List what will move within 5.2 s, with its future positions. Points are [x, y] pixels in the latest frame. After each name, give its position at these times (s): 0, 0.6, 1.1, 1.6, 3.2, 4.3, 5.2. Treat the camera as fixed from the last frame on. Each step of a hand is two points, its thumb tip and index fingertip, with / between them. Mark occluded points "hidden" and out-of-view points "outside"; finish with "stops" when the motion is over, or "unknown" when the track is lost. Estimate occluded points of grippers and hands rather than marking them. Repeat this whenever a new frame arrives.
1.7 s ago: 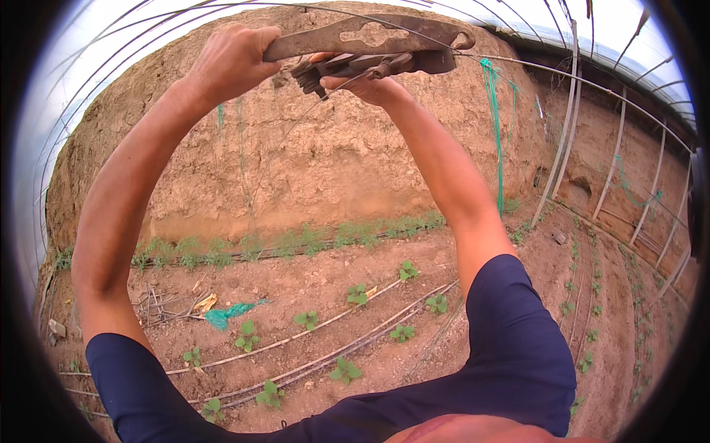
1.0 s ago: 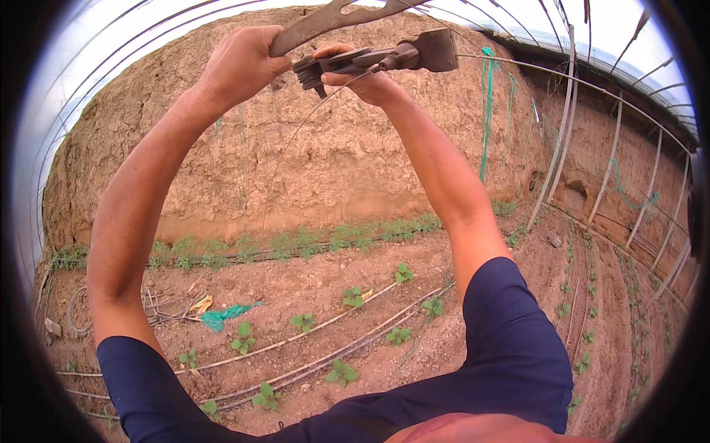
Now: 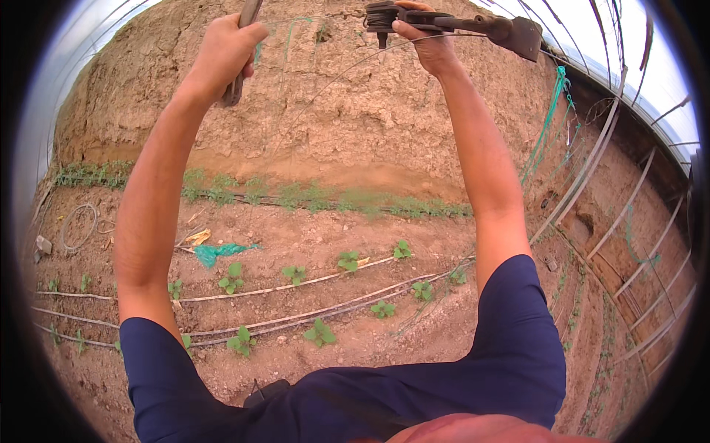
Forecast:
rusty flat metal wrench: [244, 28] [270, 268] [237, 157] [224, 98] outside outside [313, 59]
rusty ratchet wire tensioner: [457, 24] [466, 28] [470, 29] [491, 37] [474, 29] stops
left hand: [268, 32]/[258, 43] [277, 299]/[276, 301] [261, 176]/[268, 190] [253, 77]/[264, 76] outside outside [317, 73]/[312, 71]
right hand: [394, 28]/[399, 7] outside/[420, 9] outside/[421, 5] outside/[420, 5] [412, 0]/[430, 11] [409, 1]/[412, 12] outside/[415, 13]

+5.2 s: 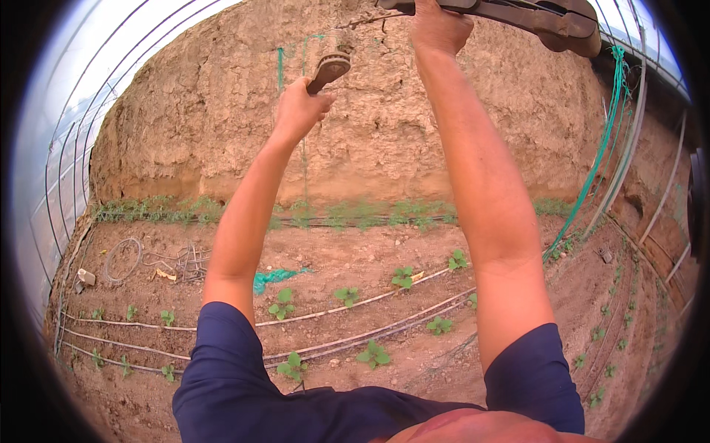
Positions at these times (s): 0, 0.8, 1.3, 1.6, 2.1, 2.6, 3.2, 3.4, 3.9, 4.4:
rusty flat metal wrench: [322, 78] [325, 89] [353, 4] [355, 2] [358, 45] [366, 52] [354, 35] [352, 37] [342, 60] [348, 70]
rusty ratchet wire tensioner: [501, 11] [496, 7] [500, 11] [500, 10] [504, 10] [502, 16] [498, 3] [497, 2] [487, 9] [491, 23]
left hand: [329, 93]/[324, 91] [329, 101]/[318, 102] [358, 14]/[349, 10] [354, 7]/outside [373, 28]/[361, 27] [368, 92]/[357, 93] [330, 88]/[322, 90] [326, 84]/[319, 89] [333, 111]/[326, 114] [342, 113]/[336, 117]
right hand: outside/[425, 2] outside outside outside outside outside [408, 2]/outside outside [383, 18]/[393, 5] [387, 31]/[393, 20]

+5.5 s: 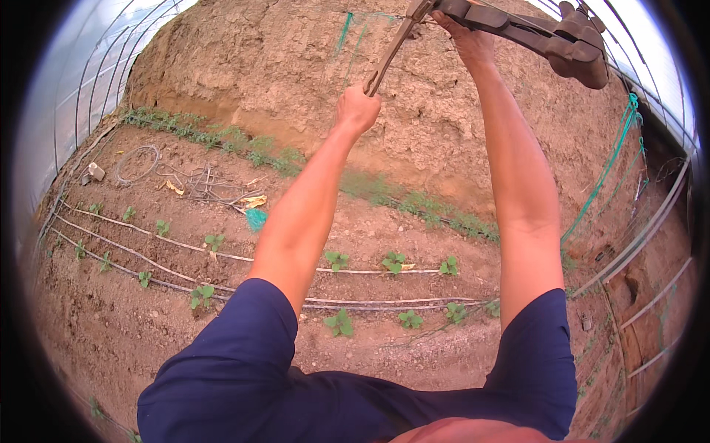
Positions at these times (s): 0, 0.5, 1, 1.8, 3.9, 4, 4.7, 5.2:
rusty flat metal wrench: [394, 47] [411, 35] [436, 39] [456, 62] [439, 60] stops
rusty ratchet wire tensioner: [521, 31] [537, 20] [530, 21] stops
long steel wire: hidden hidden [655, 104] [655, 104] hidden hidden [466, 12] [485, 21]
left hand: [375, 94]/[369, 95] [392, 81]/[384, 84] [414, 92]/[406, 84] outside unknown
right hand: [434, 12]/[446, 7] [447, 8]/outside [456, 10]/[477, 19] [441, 60]/[441, 63] unknown

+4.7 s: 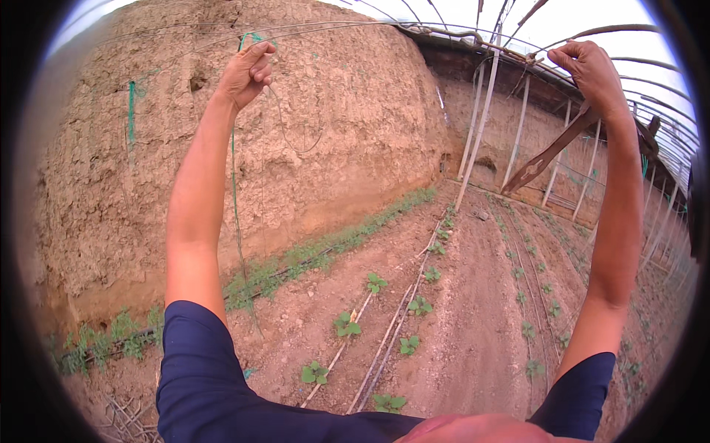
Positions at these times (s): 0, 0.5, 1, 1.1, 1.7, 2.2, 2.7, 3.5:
long steel wire: [388, 23] [393, 30] [395, 32] [396, 32] [394, 33] [395, 34] [390, 32] [350, 37]
left hand: [261, 41]/[269, 48] [289, 19]/[286, 39] [287, 19]/[281, 41] [280, 14]/[278, 36] [289, 15]/[284, 34] [296, 22]/[293, 40] [290, 20]/[287, 39] [229, 55]/[238, 63]
right hand: [548, 51]/[556, 53] [506, 38]/[508, 38] [499, 38]/[505, 40] [498, 32]/[504, 33] [446, 31]/[461, 36] [442, 34]/[456, 43] [438, 36]/[453, 40] [338, 33]/[366, 37]

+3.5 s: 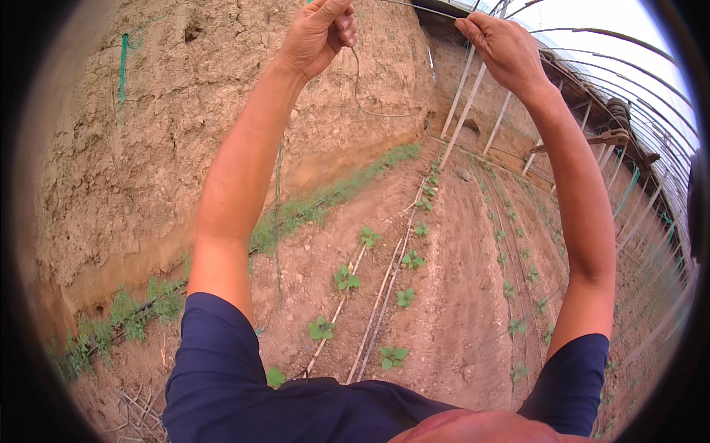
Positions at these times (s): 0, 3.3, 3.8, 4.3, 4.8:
long steel wire: [416, 7] hidden outside hidden hidden

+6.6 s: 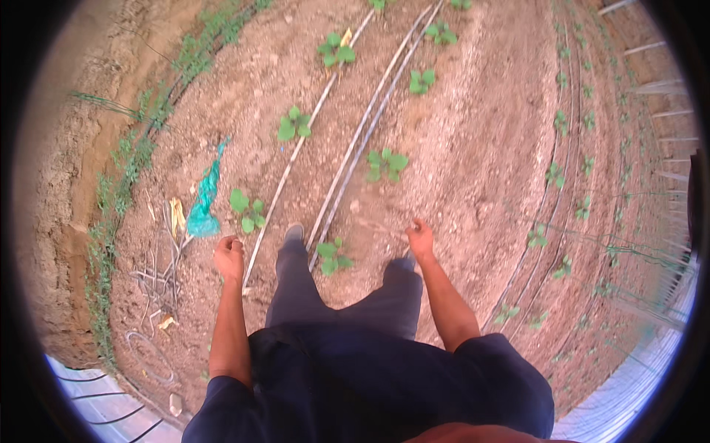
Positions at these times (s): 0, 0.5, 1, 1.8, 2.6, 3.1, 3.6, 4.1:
right hand: [407, 228]/[414, 219] [490, 96]/[489, 69] [617, 225]/[615, 190] unknown

